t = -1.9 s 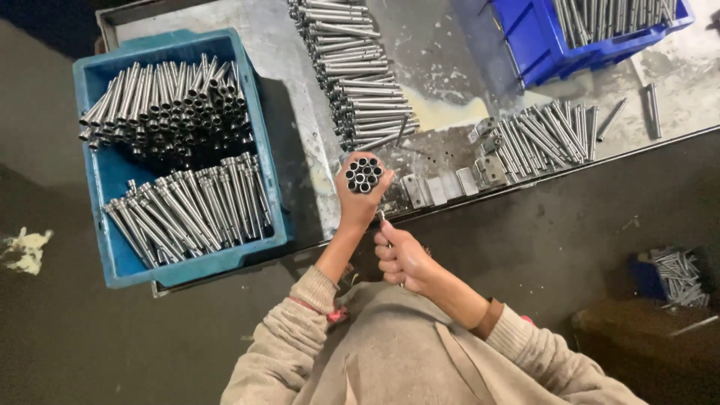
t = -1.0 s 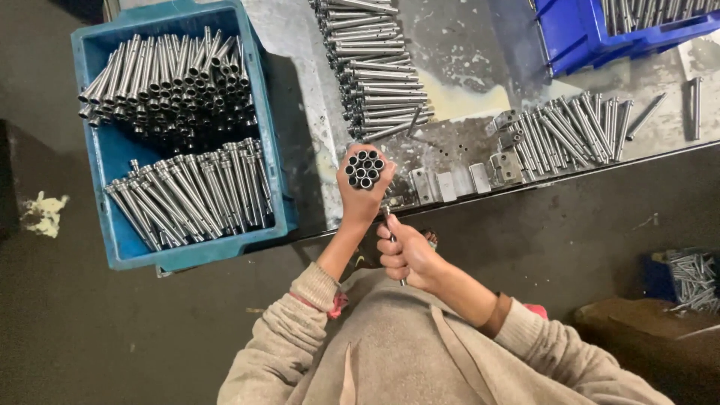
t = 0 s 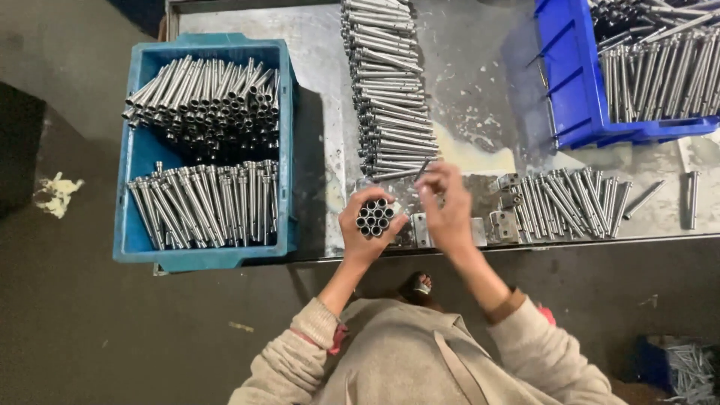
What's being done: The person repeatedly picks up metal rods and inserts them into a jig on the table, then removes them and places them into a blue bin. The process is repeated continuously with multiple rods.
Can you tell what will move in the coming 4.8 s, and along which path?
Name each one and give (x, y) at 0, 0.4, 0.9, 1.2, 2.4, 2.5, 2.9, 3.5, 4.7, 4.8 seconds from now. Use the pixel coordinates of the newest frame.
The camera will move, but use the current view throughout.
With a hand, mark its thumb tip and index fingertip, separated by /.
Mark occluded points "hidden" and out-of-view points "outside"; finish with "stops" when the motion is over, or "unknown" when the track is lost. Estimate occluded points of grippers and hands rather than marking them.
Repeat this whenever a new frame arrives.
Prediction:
bundle of steel tubes: (375, 217) (380, 211) (377, 205) (376, 212) (363, 224) (367, 222) (372, 204) (372, 204) (374, 197) (373, 195)
steel tube: hidden (444, 236) (392, 271) (387, 279) (532, 199) hidden hidden hidden hidden hidden
steel tube: hidden hidden hidden hidden hidden hidden (389, 275) (386, 271) (403, 271) (402, 269)
left hand: (408, 214)/(386, 196) (405, 210)/(395, 199) (399, 206)/(397, 197) (399, 209)/(396, 199) (393, 215)/(384, 206) (396, 217)/(386, 205) (394, 200)/(388, 196) (396, 204)/(389, 201) (396, 194)/(394, 193) (396, 193)/(394, 191)
right hand: (428, 192)/(419, 175) (434, 232)/(420, 232) (391, 258)/(381, 276) (387, 254)/(380, 273) (526, 205)/(537, 184) (499, 211)/(505, 194) (391, 246)/(379, 259) (385, 240)/(373, 258) (400, 239)/(392, 258) (399, 239)/(392, 258)

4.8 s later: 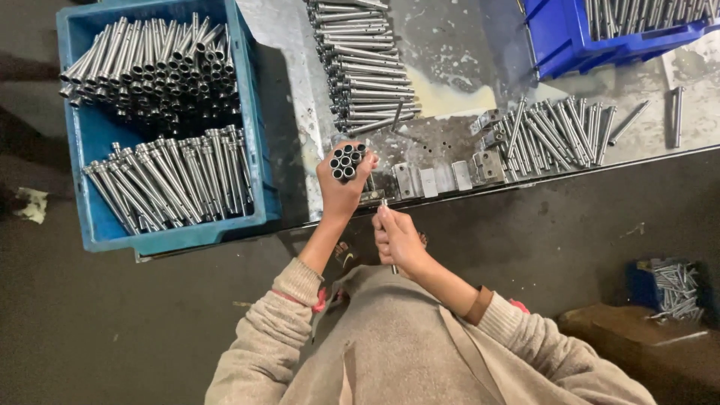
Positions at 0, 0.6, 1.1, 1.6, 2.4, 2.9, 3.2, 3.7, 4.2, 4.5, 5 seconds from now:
bundle of steel tubes: (348, 161) (345, 173) (326, 176) (327, 175) (351, 165) (357, 163) (343, 158) (335, 172) (332, 172) (334, 168) (328, 177)
steel tube: (389, 236) (391, 243) (430, 201) (429, 231) hidden hidden hidden hidden hidden hidden hidden
steel tube: hidden hidden hidden hidden (413, 179) (380, 234) (372, 235) (386, 249) (368, 251) (364, 248) (364, 64)
left hand: (373, 156)/(371, 154) (370, 158)/(369, 157) (352, 163)/(351, 164) (350, 159)/(351, 159) (379, 158)/(373, 159) (385, 158)/(376, 162) (369, 154)/(367, 159) (358, 163)/(359, 168) (358, 163)/(357, 170) (360, 164)/(358, 170) (351, 167)/(345, 172)
right hand: (383, 205)/(378, 226) (387, 236)/(382, 234) (405, 208)/(408, 203) (416, 221)/(417, 215) (403, 177)/(397, 190) (377, 214)/(373, 238) (368, 215)/(369, 241) (385, 239)/(370, 245) (361, 219)/(352, 231) (360, 216)/(353, 234) (375, 70)/(363, 67)

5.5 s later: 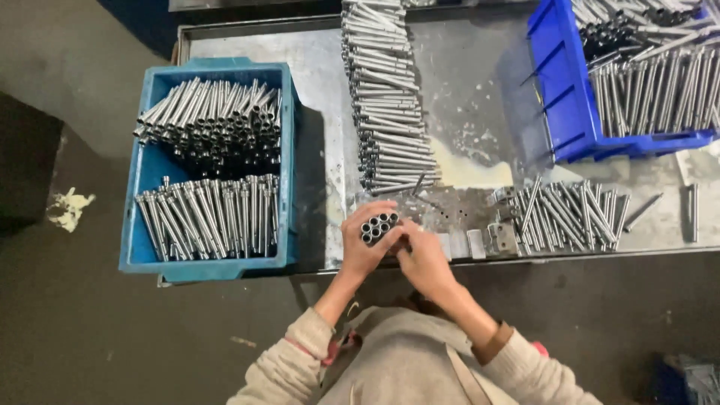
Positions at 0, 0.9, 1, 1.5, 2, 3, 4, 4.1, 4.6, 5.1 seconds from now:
bundle of steel tubes: (378, 227) (377, 218) (378, 219) (365, 217) (361, 229) (363, 237) (366, 217) (363, 220) (361, 230) (353, 222)
steel tube: hidden (391, 289) (391, 291) (373, 288) (445, 256) hidden hidden hidden hidden hidden
steel tube: hidden hidden hidden hidden hidden (396, 228) (381, 291) (376, 292) (359, 306) (376, 293)
left hand: (405, 229)/(394, 215) (402, 214)/(401, 206) (403, 216)/(401, 207) (385, 212)/(388, 205) (385, 226)/(377, 206) (390, 225)/(388, 222) (384, 208)/(386, 209) (385, 211)/(388, 212) (382, 217)/(387, 219) (375, 213)/(380, 215)
right hand: (400, 242)/(394, 223) (391, 267)/(385, 288) (390, 265)/(384, 287) (372, 275)/(377, 303) (433, 258)/(430, 251) (396, 235)/(391, 239) (377, 258)/(374, 281) (376, 259)/(373, 285) (367, 305)/(359, 305) (374, 273)/(365, 287)

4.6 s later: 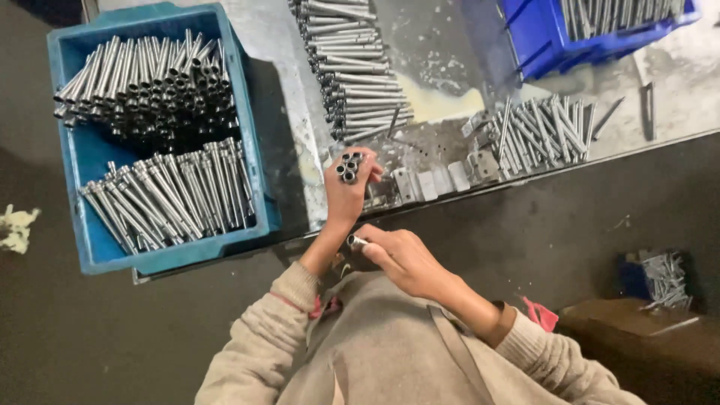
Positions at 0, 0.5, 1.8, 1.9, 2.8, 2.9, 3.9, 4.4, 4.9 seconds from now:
bundle of steel tubes: (350, 168) (340, 160) (323, 166) (327, 169) (329, 151) (331, 158) (315, 162) (337, 150) (334, 131)
steel tube: (362, 244) (375, 231) hidden hidden hidden hidden hidden hidden hidden
steel tube: hidden hidden hidden hidden (364, 217) (348, 242) (511, 106) hidden hidden
steel tube: hidden hidden hidden hidden hidden hidden hidden (380, 202) (373, 217)
left hand: (370, 149)/(376, 151) (362, 146)/(367, 149) (349, 151)/(351, 146) (354, 149)/(353, 138) (352, 136)/(356, 143) (353, 136)/(355, 139) (334, 148)/(336, 133) (354, 137)/(363, 129) (352, 132)/(360, 121)
right hand: (370, 241)/(361, 244) (370, 212)/(363, 228) (386, 65)/(374, 58) (395, 109)/(385, 105) (360, 205)/(359, 227) (351, 224)/(353, 243) (483, 120)/(502, 93) (380, 177)/(370, 193) (372, 215)/(364, 231)

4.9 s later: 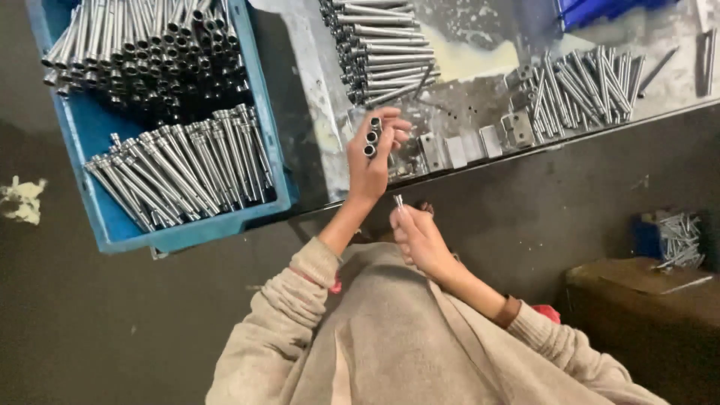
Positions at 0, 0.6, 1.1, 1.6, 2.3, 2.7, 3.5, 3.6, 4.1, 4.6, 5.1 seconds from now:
bundle of steel tubes: (372, 137) (374, 149) (376, 156) (370, 151) (362, 153) (360, 158) (378, 144) (374, 141) (370, 151) (375, 154) (390, 148)
steel tube: (406, 223) (403, 226) (394, 228) (434, 201) (448, 164) (577, 85) hidden hidden hidden hidden hidden
steel tube: hidden hidden hidden hidden hidden hidden (401, 213) (395, 218) (463, 166) (557, 108) hidden
left hand: (393, 139)/(401, 126) (390, 141)/(401, 123) (374, 138)/(397, 127) (371, 136)/(386, 117) (351, 133)/(367, 113) (332, 151)/(353, 123) (366, 127)/(399, 108) (368, 124)/(394, 100) (357, 133)/(380, 109) (358, 146)/(375, 104) (381, 124)/(416, 115)
right hand: (406, 220)/(397, 238) (397, 193)/(391, 215) (387, 187)/(386, 216) (431, 200)/(421, 194) (422, 169)/(425, 165) (544, 103)/(558, 75) (395, 189)/(391, 213) (391, 205)/(391, 226) (434, 168)/(435, 165) (524, 111)/(552, 78) (408, 190)/(400, 209)

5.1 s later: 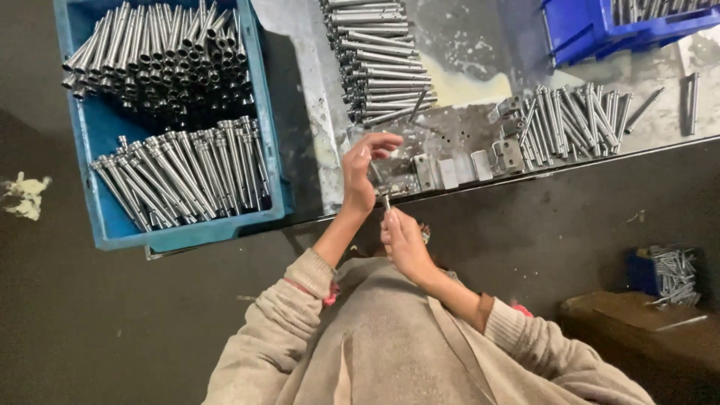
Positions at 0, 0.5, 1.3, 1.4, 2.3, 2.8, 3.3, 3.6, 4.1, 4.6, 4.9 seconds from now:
bundle of steel tubes: (375, 172) (369, 170) (359, 165) (363, 180) hidden hidden hidden hidden hidden hidden hidden
bundle of steel tubes: hidden hidden hidden hidden hidden hidden hidden hidden hidden (218, 183) (369, 159)
steel tube: (390, 225) (404, 221) (443, 159) (443, 199) hidden hidden hidden hidden hidden hidden hidden
steel tube: hidden hidden hidden hidden (389, 223) (390, 221) (446, 199) (436, 190) (544, 149) hidden hidden
left hand: (367, 150)/(402, 142) (376, 145)/(408, 143) (347, 153)/(378, 162) (339, 154)/(375, 161) (352, 144)/(393, 125) (341, 141)/(383, 134) (222, 184)/(138, 185) (224, 180)/(126, 182) (210, 183)/(143, 178) (249, 172)/(215, 147) (403, 174)/(379, 139)
right hand: (393, 212)/(384, 231) (401, 212)/(391, 232) (419, 182)/(419, 178) (427, 197)/(426, 191) (387, 198)/(378, 216) (381, 195)/(380, 222) (430, 209)/(426, 199) (414, 206)/(417, 205) (520, 159)/(554, 128) (467, 208)/(465, 192) (389, 185)/(388, 165)

